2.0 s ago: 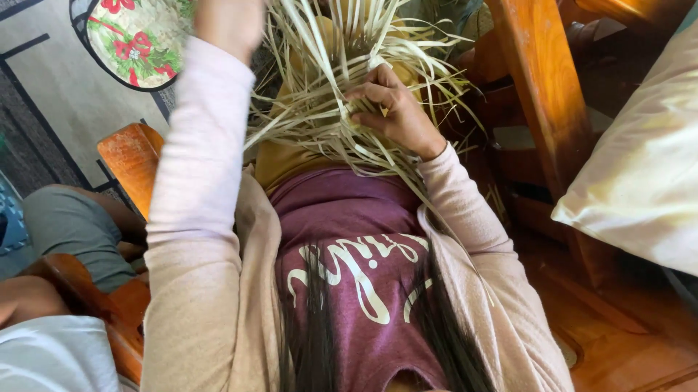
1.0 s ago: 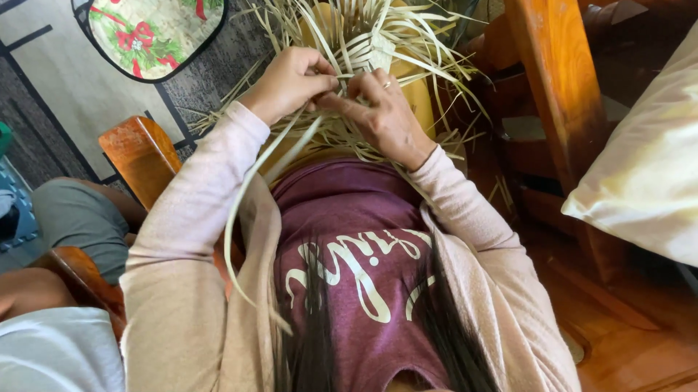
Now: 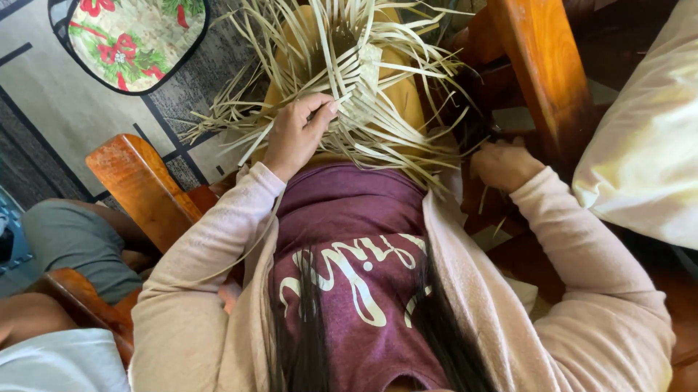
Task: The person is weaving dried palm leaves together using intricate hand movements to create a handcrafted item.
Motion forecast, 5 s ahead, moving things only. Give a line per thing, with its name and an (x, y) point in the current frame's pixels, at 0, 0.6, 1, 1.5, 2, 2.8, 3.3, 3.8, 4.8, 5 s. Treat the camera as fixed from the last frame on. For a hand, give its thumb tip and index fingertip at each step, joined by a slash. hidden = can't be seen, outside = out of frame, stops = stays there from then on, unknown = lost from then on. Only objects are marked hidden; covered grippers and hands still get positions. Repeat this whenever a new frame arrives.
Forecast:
woven palm leaf piece with loose strips: (351, 85) (339, 82) (339, 84) (340, 82) (344, 86) (333, 83) (336, 89) (350, 90) (355, 59) (351, 61)
left hand: (337, 107)/(342, 112) (330, 119)/(329, 121) (321, 124)/(324, 124) (325, 116)/(323, 116) (339, 124)/(338, 124) (326, 111)/(326, 124) (338, 117)/(331, 126) (341, 113)/(321, 134) (353, 83)/(340, 81) (351, 82)/(341, 85)
right hand: (483, 160)/(480, 168) (330, 94)/(338, 97) (329, 139)/(332, 137) (344, 138)/(347, 124) (354, 108)/(350, 120) (338, 137)/(346, 136) (344, 139)/(353, 134) (494, 72)/(453, 70) (454, 82)/(382, 131) (359, 89)/(361, 81)

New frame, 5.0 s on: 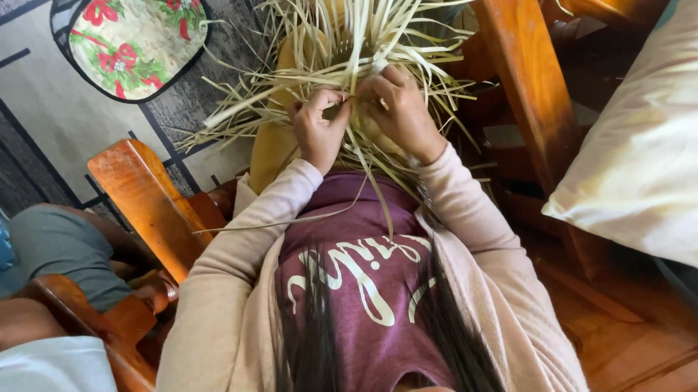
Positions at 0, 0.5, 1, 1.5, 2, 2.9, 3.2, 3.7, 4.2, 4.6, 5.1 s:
woven palm leaf piece with loose strips: (353, 78) (343, 83) (347, 75) (346, 69) (344, 81) (351, 85) (351, 86) (353, 87) (342, 98) (341, 102) (351, 99)
left hand: (352, 97)/(342, 100) (343, 110)/(350, 103) (343, 98)/(318, 73) (348, 76)/(360, 73) (314, 112)/(304, 116) (316, 96)/(316, 110) (329, 104)/(326, 114) (331, 104)/(326, 107) (327, 106)/(325, 110) (327, 119)/(327, 118) (332, 128)/(331, 132)
right hand: (360, 104)/(363, 97) (343, 107)/(353, 102) (352, 102)/(361, 97) (353, 104)/(360, 92) (343, 109)/(332, 103) (354, 149)/(348, 145) (360, 142)/(352, 151) (371, 141)/(366, 126) (362, 153)/(361, 139) (391, 116)/(384, 122) (442, 181)/(420, 164)

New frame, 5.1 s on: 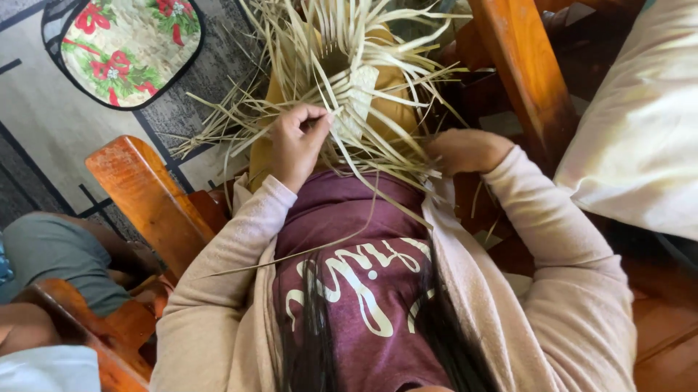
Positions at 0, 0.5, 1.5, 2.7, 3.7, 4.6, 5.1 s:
woven palm leaf piece with loose strips: (349, 87) (352, 105) (343, 104) (347, 102) (327, 106) (331, 110) (330, 98)
left hand: (332, 115)/(331, 119) (332, 124)/(333, 126) (320, 117)/(322, 118) (323, 116)/(329, 124) (324, 120)/(324, 136) (330, 124)/(332, 135) (327, 126)/(334, 130)
right hand: (443, 167)/(420, 152) (392, 112)/(388, 101) (379, 159)/(384, 155) (378, 67)/(366, 76) (328, 117)/(343, 120) (339, 76)/(345, 61) (326, 152)/(347, 151)

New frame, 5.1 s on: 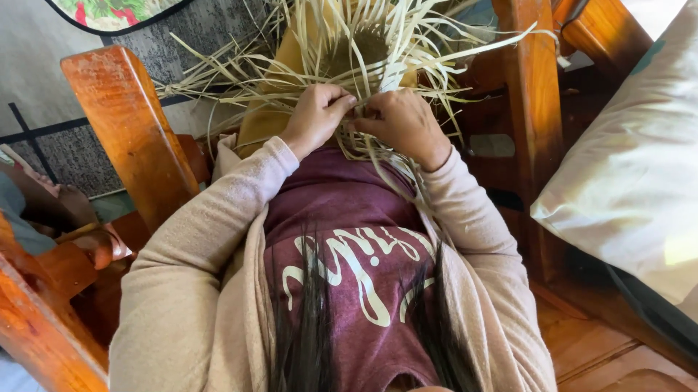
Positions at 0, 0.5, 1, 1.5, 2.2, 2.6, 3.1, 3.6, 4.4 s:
woven palm leaf piece with loose strips: (364, 74) (365, 73) (367, 74) (352, 70) (358, 75) (369, 69) (372, 72) (383, 71) (376, 68)
left hand: (351, 103)/(356, 109) (364, 108)/(356, 108) (358, 105)/(353, 107) (329, 78)/(330, 85) (346, 97)/(344, 99) (351, 95)/(352, 96) (359, 108)/(353, 105) (362, 97)/(362, 103) (362, 100)/(362, 104)
right hand: (348, 127)/(368, 131) (371, 100)/(365, 102) (366, 87)/(371, 90) (435, 57)/(435, 51) (348, 83)/(349, 81) (375, 97)/(368, 93) (372, 85)/(365, 86) (368, 86)/(372, 86) (372, 73)/(372, 68)

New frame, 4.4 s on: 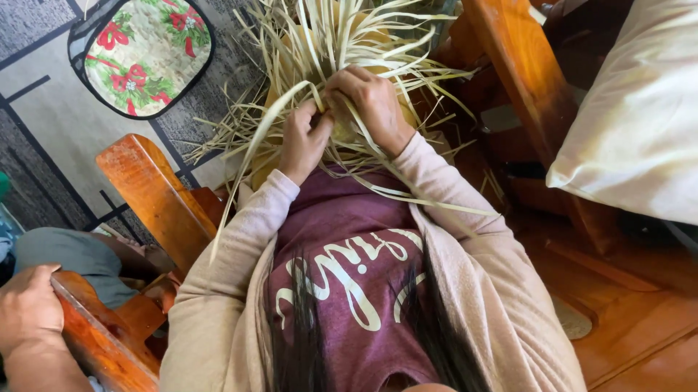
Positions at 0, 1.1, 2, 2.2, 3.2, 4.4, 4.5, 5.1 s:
woven palm leaf piece with loose strips: (336, 83) (319, 78) (314, 78) (312, 75) (308, 92) (329, 97) (328, 98) (323, 103)
left hand: (334, 115)/(335, 118) (330, 108)/(318, 107) (317, 99)/(315, 111) (311, 90)/(311, 104) (185, 81)/(183, 73) (312, 123)/(320, 122) (315, 126)/(321, 122) (323, 129)/(321, 124)
right hand: (333, 88)/(330, 84) (326, 109)/(326, 99) (314, 108)/(320, 97) (315, 128)/(309, 97) (322, 119)/(310, 94) (340, 146)/(355, 144) (330, 159)/(345, 147) (324, 121)/(327, 121)

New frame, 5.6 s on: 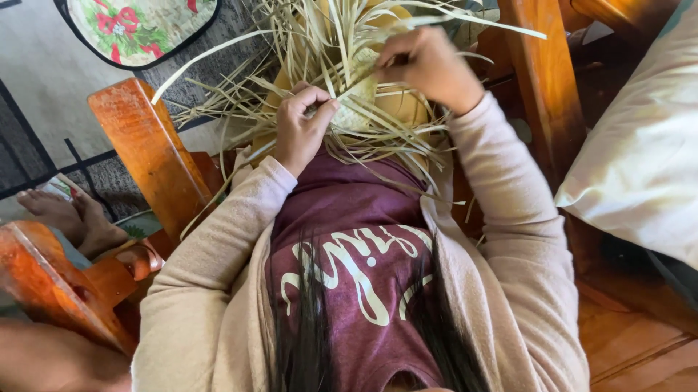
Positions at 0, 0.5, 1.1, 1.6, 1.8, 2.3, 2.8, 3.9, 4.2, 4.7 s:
woven palm leaf piece with loose strips: (351, 85) (338, 81) (336, 79) (345, 76) (349, 79) (354, 80) (357, 91) (357, 77) (367, 89) (346, 75)
left hand: (337, 103)/(335, 112) (335, 99)/(333, 104) (340, 105)/(338, 111) (329, 100)/(330, 105) (332, 93)/(334, 98) (341, 105)/(346, 104) (352, 106)/(344, 118) (348, 100)/(342, 112) (359, 111)/(349, 121) (358, 104)/(351, 120)
right hand: (375, 70)/(377, 73) (327, 80)/(343, 85) (320, 83)/(342, 88) (337, 128)/(334, 116) (348, 119)/(345, 118) (353, 119)/(350, 117) (373, 52)/(353, 62) (355, 99)/(353, 85) (363, 24)/(346, 26) (342, 88)/(349, 81)

